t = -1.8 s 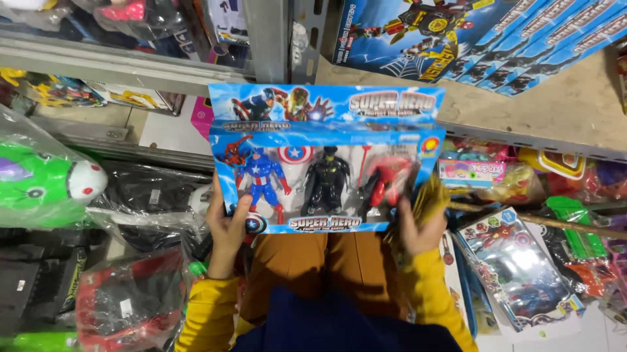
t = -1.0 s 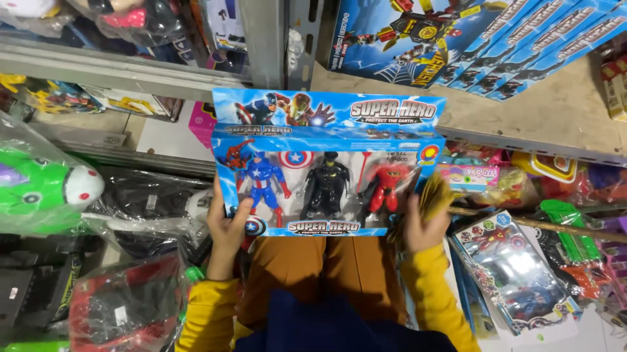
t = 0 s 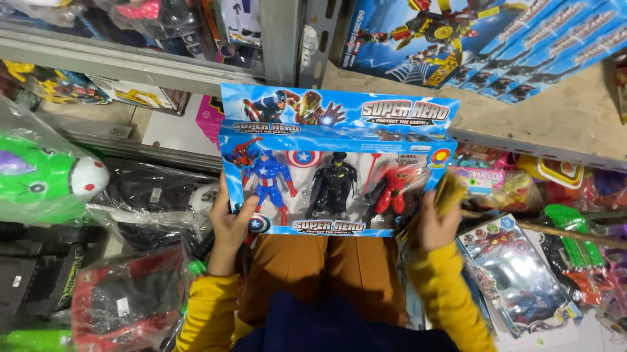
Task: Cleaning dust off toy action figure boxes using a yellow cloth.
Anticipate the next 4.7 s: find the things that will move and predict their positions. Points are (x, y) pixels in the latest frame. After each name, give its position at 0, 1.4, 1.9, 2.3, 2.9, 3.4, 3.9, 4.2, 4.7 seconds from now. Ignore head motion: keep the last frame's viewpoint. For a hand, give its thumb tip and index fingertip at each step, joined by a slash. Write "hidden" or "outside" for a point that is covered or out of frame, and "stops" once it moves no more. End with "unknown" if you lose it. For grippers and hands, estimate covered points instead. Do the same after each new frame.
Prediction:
blue Super Hero action figure box: (335, 164) (336, 166) (337, 166) (339, 167) (340, 165) (341, 167) (342, 165) (348, 166) (351, 169)
yellow cloth: (446, 198) (393, 146) (406, 131) (396, 139) (427, 136) (384, 139) (372, 144) (260, 162) (273, 154)
left hand: (255, 197)/(231, 166) (261, 201)/(235, 173) (263, 202)/(237, 174) (263, 203)/(239, 176) (264, 205)/(241, 177) (231, 202)/(231, 175) (239, 209)/(243, 191) (250, 208)/(244, 185) (248, 209)/(247, 190)
right hand: (436, 191)/(451, 174) (386, 156)/(374, 122) (422, 135)/(409, 117) (390, 150)/(383, 126) (397, 157)/(396, 121) (350, 152)/(346, 123) (333, 165)/(328, 123) (247, 187)/(216, 151) (253, 173)/(228, 133)

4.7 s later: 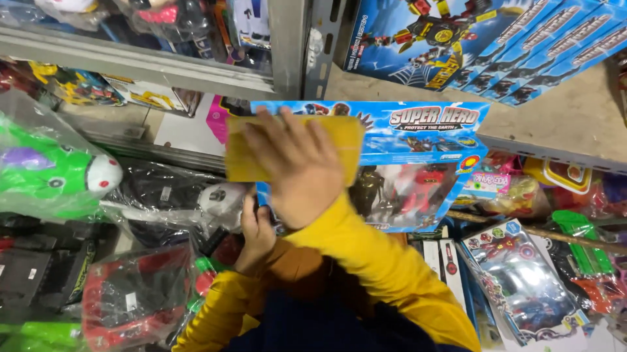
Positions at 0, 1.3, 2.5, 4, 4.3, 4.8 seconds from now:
blue Super Hero action figure box: (362, 166) (357, 167) (350, 167) (352, 164) stops
yellow cloth: (292, 149) (455, 148) (424, 209) (416, 198) (395, 196) (436, 131)
left hand: (263, 205)/(261, 187) (266, 203)/(267, 186) (256, 192)/(260, 178) stops
right hand: (272, 167)/(250, 128) (420, 162)/(430, 120) (402, 227)/(405, 193) (399, 217)/(390, 186) (387, 208)/(379, 173) (427, 156)/(448, 111)

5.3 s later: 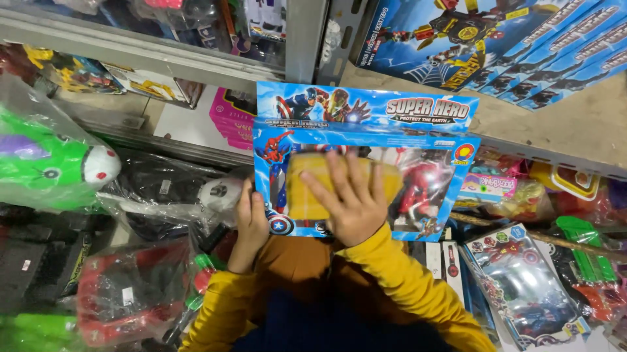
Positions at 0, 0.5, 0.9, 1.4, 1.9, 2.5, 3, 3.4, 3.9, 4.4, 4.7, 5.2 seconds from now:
yellow cloth: (338, 186) (321, 140) (291, 190) (310, 214) (301, 237) (329, 236) (421, 207) (392, 233) (412, 220) (404, 222) (428, 209) (407, 187)
left hand: (257, 192)/(262, 178) (237, 214)/(263, 170) (228, 212)/(262, 183) (204, 223)/(255, 170) (209, 207)/(255, 168) (264, 194)/(256, 172) (262, 192)/(261, 176) (266, 192)/(260, 170) (266, 191)/(264, 170) (265, 190)/(257, 164) (265, 189)/(259, 164) (266, 191)/(264, 168)
right hand: (346, 189)/(328, 154) (311, 160)/(291, 119) (295, 186)/(263, 166) (301, 231)/(269, 219) (296, 252)/(271, 241) (326, 249)/(303, 225) (409, 228)/(419, 195) (390, 241)/(398, 208) (400, 236)/(402, 205) (396, 240)/(404, 207) (415, 232)/(433, 197) (396, 202)/(402, 172)

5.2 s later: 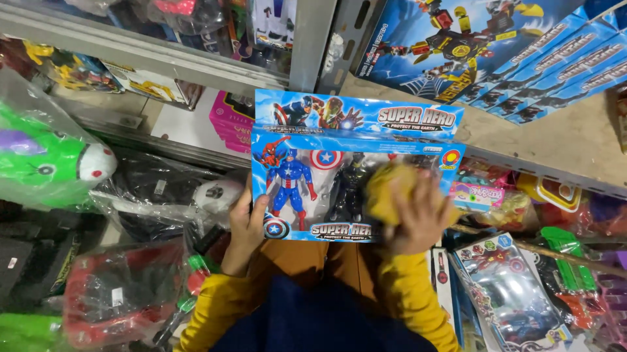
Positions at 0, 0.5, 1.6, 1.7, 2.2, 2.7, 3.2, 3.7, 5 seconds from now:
yellow cloth: (402, 196) (393, 159) (325, 209) (306, 231) (340, 238) (345, 242) (424, 218) (372, 244) (284, 184)
left hand: (264, 195)/(262, 173) (265, 197)/(256, 172) (223, 223)/(255, 174) (226, 222)/(255, 175) (238, 208)/(255, 172) (251, 193)/(254, 172) (252, 196)/(254, 176) (254, 197)/(259, 183) (244, 204)/(249, 190)
right hand: (390, 210)/(397, 180) (380, 180)/(385, 139) (314, 222)/(284, 211) (304, 236)/(284, 214) (324, 256)/(299, 242) (331, 260)/(325, 231) (401, 240)/(414, 211) (356, 258)/(346, 233) (275, 188)/(243, 177)

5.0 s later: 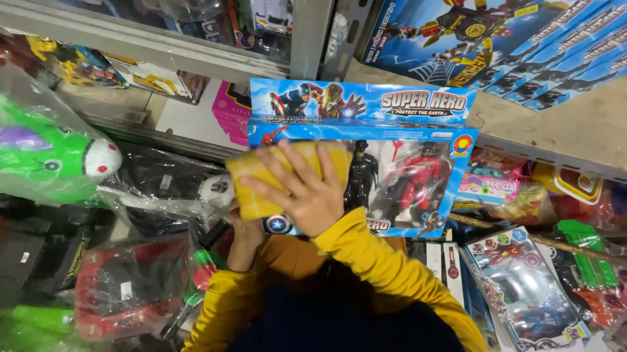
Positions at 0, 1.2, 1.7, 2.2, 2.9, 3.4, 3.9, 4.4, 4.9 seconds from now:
blue Super Hero action figure box: (361, 161) (353, 165) (375, 184) (392, 179) (581, 183) outside outside outside outside
yellow cloth: (286, 178) (418, 203) (548, 170) outside outside stops
left hand: (248, 199)/(253, 186) (257, 192)/(257, 174) (268, 194)/(269, 176) (293, 197)/(295, 179) (445, 250)/(431, 211) (591, 223)/(604, 170) (582, 151)/(602, 120) (593, 142)/(608, 95) (590, 137)/(600, 96)
right hand: (278, 183)/(245, 171) (396, 224)/(408, 189) (548, 190)/(566, 158) outside (556, 221)/(619, 210) (618, 202)/(608, 164) outside (618, 98)/(624, 80) (616, 92)/outside

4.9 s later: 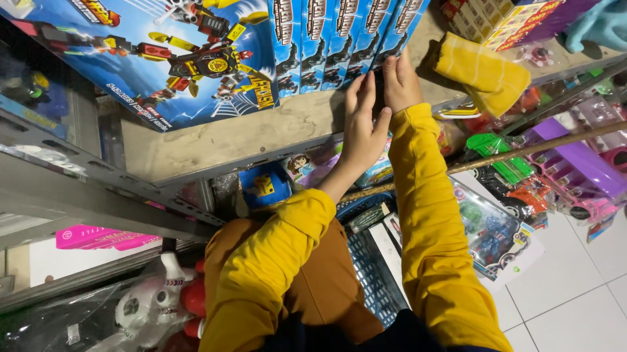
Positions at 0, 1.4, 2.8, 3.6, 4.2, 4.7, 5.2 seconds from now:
blue Super Hero action figure box: (402, 29) hidden (316, 65) stops
yellow cloth: (484, 72) (484, 72) (484, 72) (484, 72) (416, 49) (393, 177) (390, 198)
white action figure box with Hulk: (485, 229) (485, 229) (465, 226) (315, 227) (207, 234) (237, 245) (247, 243)
left hand: (388, 107)/(370, 72) (438, 224)/(442, 211) (418, 200)/(407, 192) (212, 262)/(181, 218) (156, 296)/(81, 277) (180, 300)/(112, 266) (193, 300)/(115, 267)
right hand: (390, 55)/(391, 35) (502, 266)/(472, 229) (515, 271)/(508, 264) (414, 273)/(432, 240) (423, 76)/(428, 44) (366, 210)/(373, 174) (361, 213)/(373, 188)

